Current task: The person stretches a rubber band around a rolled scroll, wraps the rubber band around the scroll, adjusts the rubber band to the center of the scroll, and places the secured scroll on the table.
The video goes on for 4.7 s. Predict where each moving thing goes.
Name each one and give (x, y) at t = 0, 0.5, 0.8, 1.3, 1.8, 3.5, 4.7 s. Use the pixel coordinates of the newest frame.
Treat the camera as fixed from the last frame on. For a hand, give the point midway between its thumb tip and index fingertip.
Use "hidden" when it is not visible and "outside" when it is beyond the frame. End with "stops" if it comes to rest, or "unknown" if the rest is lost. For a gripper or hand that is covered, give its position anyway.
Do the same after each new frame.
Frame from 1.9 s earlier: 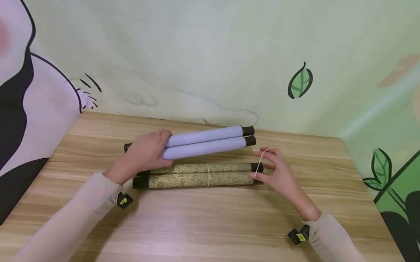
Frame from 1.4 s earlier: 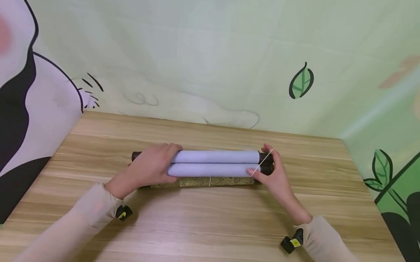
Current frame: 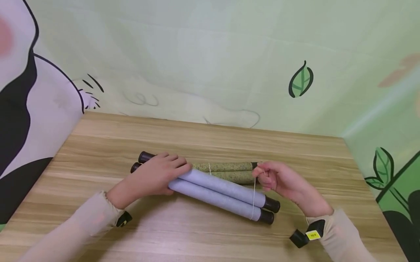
light blue rolled scroll: (204, 186) (199, 177) (198, 168) (202, 164) (207, 163) (201, 178) (196, 177)
white rubber band: (254, 195) (257, 177) (255, 174) (270, 166) (270, 162) hidden (261, 181)
left hand: (182, 176) (179, 170) (177, 164) (174, 162) (179, 163) (175, 172) (173, 169)
right hand: (253, 168) (243, 165) (243, 170) (258, 157) (268, 152) unknown

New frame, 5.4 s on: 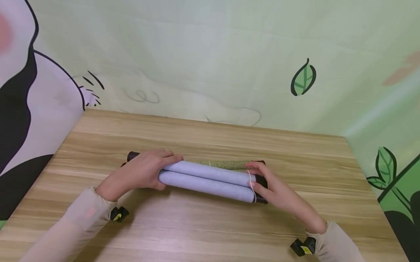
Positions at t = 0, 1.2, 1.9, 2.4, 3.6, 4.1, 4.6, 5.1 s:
white rubber band: (251, 186) (258, 177) (253, 177) (252, 188) (247, 186) (245, 189) (243, 184) (242, 179)
right hand: (242, 170) (254, 158) (249, 163) (239, 176) (235, 180) (232, 178) (233, 174) (234, 174)

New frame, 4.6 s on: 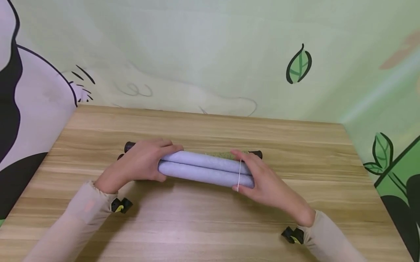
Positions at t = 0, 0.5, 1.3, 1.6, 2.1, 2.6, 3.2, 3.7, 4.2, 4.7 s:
light blue rolled scroll: (194, 167) (194, 164) (202, 163) (206, 162) (211, 163) (210, 161) (210, 161) (211, 161) (199, 149) (198, 139)
white rubber band: (240, 175) (238, 170) (239, 166) (236, 167) (232, 166) (228, 165) (225, 163) (221, 166) (206, 148) (203, 139)
left hand: (174, 160) (174, 159) (182, 159) (184, 158) (189, 160) (188, 158) (189, 157) (190, 158) (181, 149) (180, 141)
right hand: (228, 166) (230, 167) (229, 163) (224, 163) (218, 162) (219, 161) (220, 159) (209, 159) (233, 148) (235, 137)

